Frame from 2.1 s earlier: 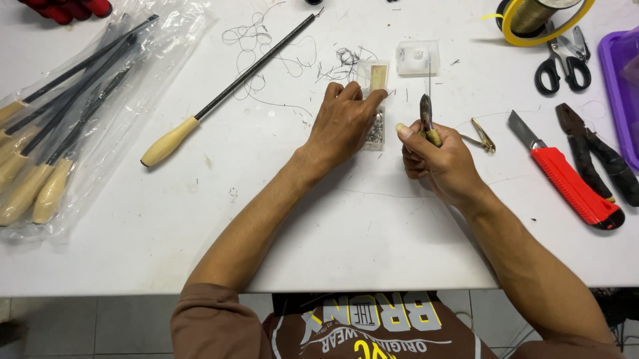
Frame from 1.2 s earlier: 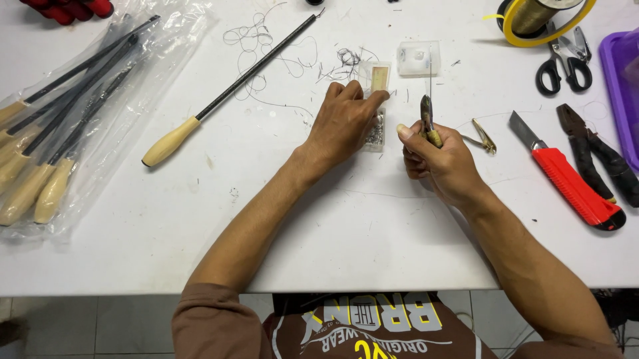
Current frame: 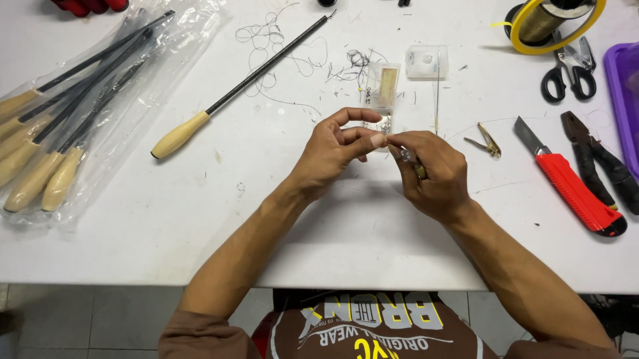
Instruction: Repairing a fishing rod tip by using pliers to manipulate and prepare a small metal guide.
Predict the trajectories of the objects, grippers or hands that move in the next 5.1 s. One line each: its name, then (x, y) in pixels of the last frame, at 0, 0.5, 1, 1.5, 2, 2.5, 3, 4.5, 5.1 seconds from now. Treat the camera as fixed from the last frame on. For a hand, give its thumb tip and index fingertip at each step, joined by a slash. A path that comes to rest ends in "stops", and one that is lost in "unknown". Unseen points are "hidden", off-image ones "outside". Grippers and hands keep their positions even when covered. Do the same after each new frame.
small yellow-handled pliers: (413, 164) (406, 165) (427, 142) (424, 144) (399, 171) (399, 174) (405, 172) (402, 175) (401, 176)
tiny metal rod guide: (387, 140) (389, 142) (394, 150) stops
left hand: (382, 139)/(379, 118) (384, 142)/(375, 128) (392, 155)/(391, 131) (386, 152)/(387, 127) (386, 158)/(381, 154) (388, 159)/(381, 152) (390, 160)/(377, 146) (388, 161)/(373, 140) (386, 160)/(370, 143)
right hand: (392, 145)/(387, 139) (401, 146)/(390, 151) (399, 154)/(392, 158) (397, 157)/(390, 155) (383, 170)/(366, 177) (385, 171)/(375, 186) (391, 169)/(388, 192) (388, 170)/(385, 195) (387, 173)/(384, 196)

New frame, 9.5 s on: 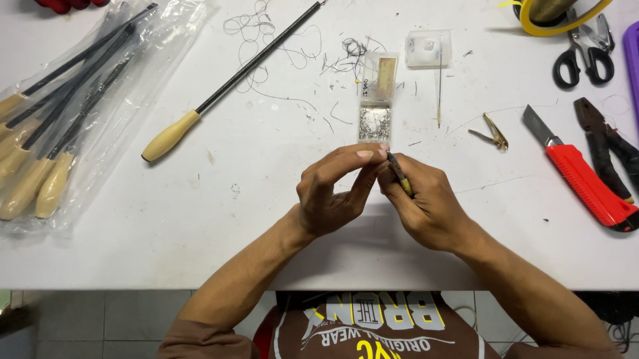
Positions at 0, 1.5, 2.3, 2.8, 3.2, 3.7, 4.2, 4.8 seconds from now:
tiny metal rod guide: (387, 153) (389, 153) (391, 149) (390, 152) (394, 150) (393, 148) (393, 147) (391, 139)
left hand: (385, 163)/(372, 154) (381, 159)/(373, 150) (389, 162)/(373, 148) (388, 161)/(372, 148) (386, 160)/(373, 149) (391, 161)/(371, 145) (391, 163)/(370, 142) (389, 142)/(393, 130)
right hand: (385, 168)/(383, 191) (386, 171)/(385, 192) (389, 166)/(390, 194) (386, 166)/(389, 192) (388, 167)/(385, 189) (390, 163)/(393, 194) (390, 163)/(392, 193) (374, 177)/(389, 198)

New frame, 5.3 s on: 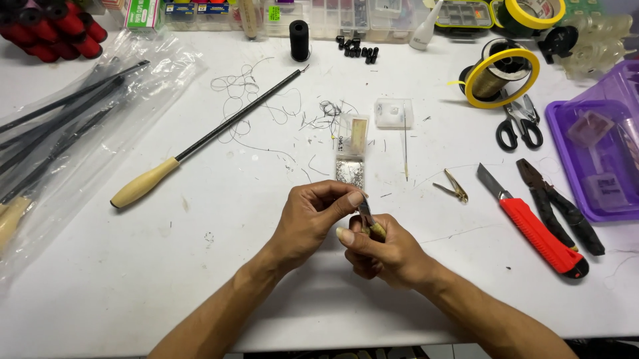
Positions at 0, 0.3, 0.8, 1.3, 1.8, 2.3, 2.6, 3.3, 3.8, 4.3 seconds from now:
small yellow-handled pliers: (369, 220) (373, 223) (366, 188) (366, 189) (374, 190) (410, 182) (411, 183) (411, 184) (413, 182) (446, 156)
tiny metal rod guide: (362, 195) (367, 197) (363, 163) (363, 165) hidden hidden hidden hidden hidden hidden
left hand: (365, 198)/(371, 194) (364, 199)/(370, 204) (367, 166)/(363, 168) (361, 166)/(352, 166) (334, 156)/(334, 157) (279, 169)/(280, 167) (277, 167)/(281, 167) (276, 170)/(282, 164) (272, 169)/(280, 164) (253, 158)/(258, 153)
right hand: (340, 235)/(365, 250) (344, 237)/(379, 250) (345, 189)/(358, 209) (344, 183)/(356, 206) (354, 195)/(367, 217) (387, 191)/(392, 210) (391, 189)/(397, 210) (391, 189)/(396, 209) (391, 186)/(396, 207) (437, 164)/(422, 161)

